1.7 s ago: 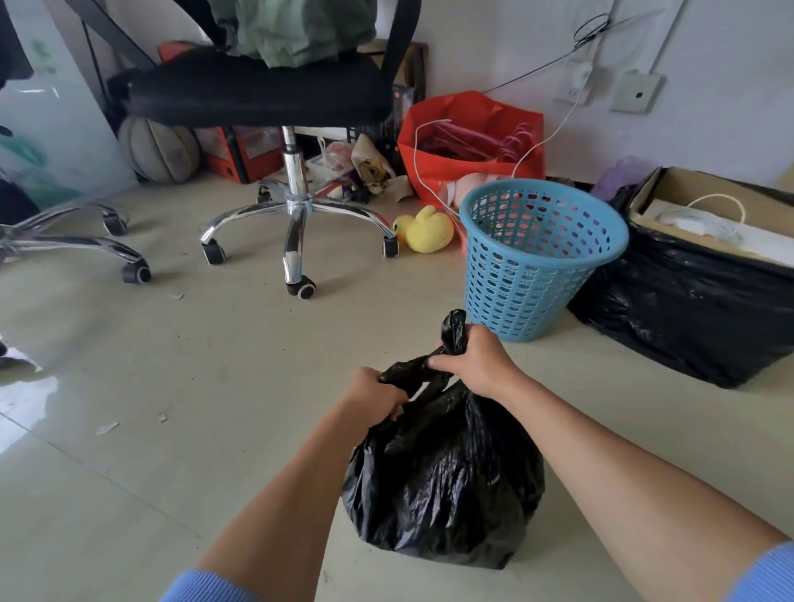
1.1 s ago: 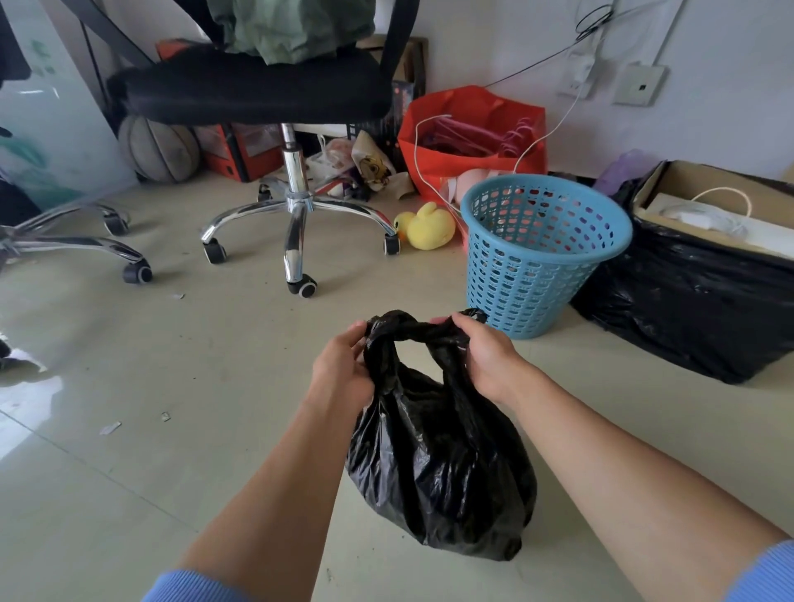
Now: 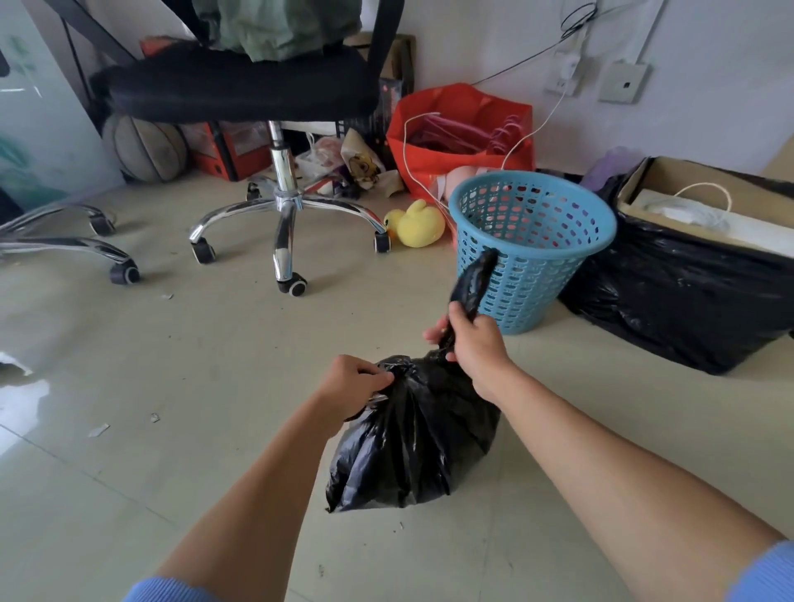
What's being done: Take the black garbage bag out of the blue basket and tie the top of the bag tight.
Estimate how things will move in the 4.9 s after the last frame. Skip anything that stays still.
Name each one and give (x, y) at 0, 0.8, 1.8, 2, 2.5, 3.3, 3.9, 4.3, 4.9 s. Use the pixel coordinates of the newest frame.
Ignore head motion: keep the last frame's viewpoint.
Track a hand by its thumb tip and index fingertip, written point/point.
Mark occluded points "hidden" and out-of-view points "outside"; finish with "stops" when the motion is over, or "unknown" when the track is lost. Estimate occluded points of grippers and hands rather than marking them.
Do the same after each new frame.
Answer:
small black garbage bag: (414, 432) (395, 424) (396, 451) (397, 439) (411, 418) (398, 434) (412, 449) (416, 460) (410, 426)
left hand: (390, 374)/(384, 393) (373, 375)/(361, 391) (339, 339)/(336, 337) (320, 304)/(320, 303) (387, 382)/(385, 360) (395, 402)/(394, 396) (422, 373)/(438, 357) (427, 410)/(434, 406) (405, 349)/(399, 347)
right hand: (453, 301)/(440, 326) (412, 307)/(399, 327) (382, 362)/(404, 392) (413, 360)/(413, 375) (413, 331)/(406, 343) (425, 355)/(429, 360) (480, 364)/(472, 376) (484, 367)/(471, 376) (472, 334)/(464, 345)

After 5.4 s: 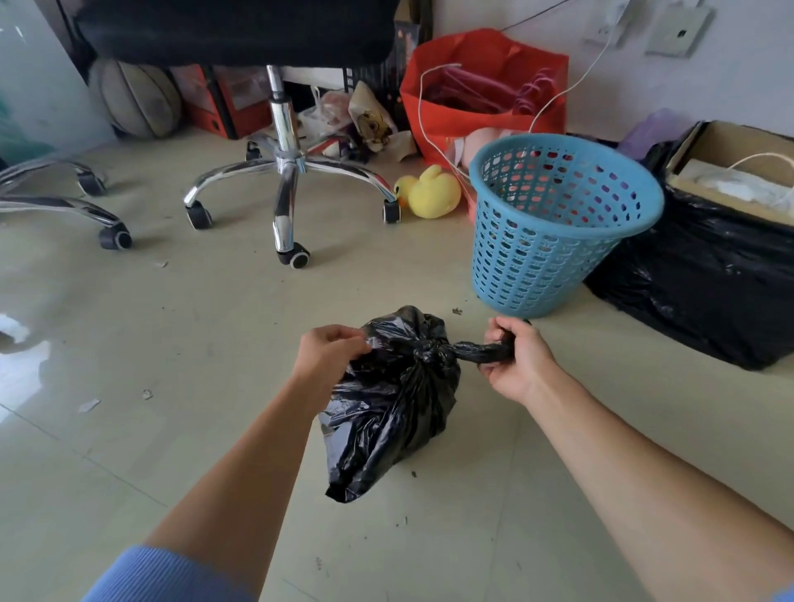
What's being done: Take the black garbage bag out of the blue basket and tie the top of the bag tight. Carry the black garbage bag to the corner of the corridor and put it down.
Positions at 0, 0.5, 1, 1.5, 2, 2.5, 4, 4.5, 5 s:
small black garbage bag: (391, 400) (412, 398) hidden hidden hidden hidden hidden hidden hidden
left hand: (366, 348)/(366, 342) (319, 497)/(323, 501) unknown
right hand: (492, 322)/(490, 324) (455, 422)/(478, 451) unknown

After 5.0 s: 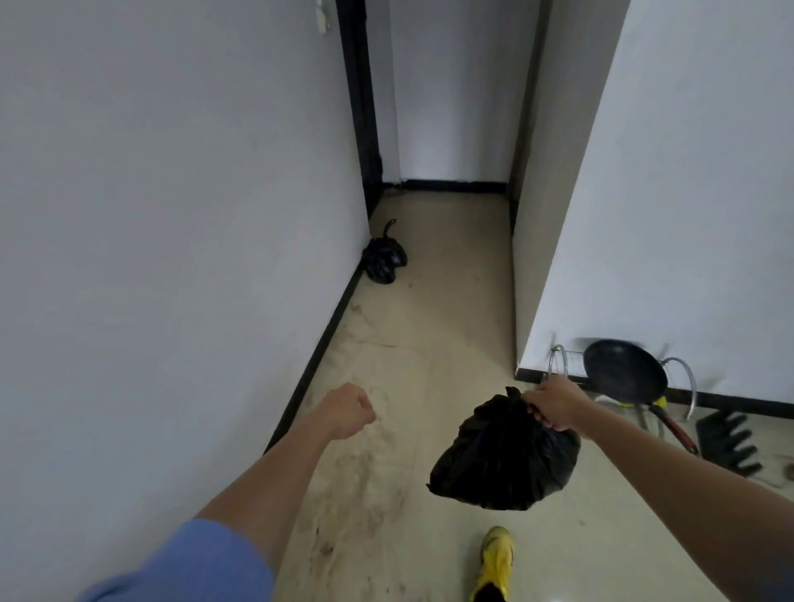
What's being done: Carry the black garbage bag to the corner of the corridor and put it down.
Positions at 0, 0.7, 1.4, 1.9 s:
small black garbage bag: (506, 454) (426, 249) (386, 204) (366, 226)
left hand: (375, 413)/(369, 414) (360, 247)/(358, 251) (351, 196)/(350, 200) (356, 231)/(356, 234)
right hand: (530, 403)/(535, 416) (433, 231)/(440, 232) (388, 194)/(390, 199) (370, 220)/(370, 224)

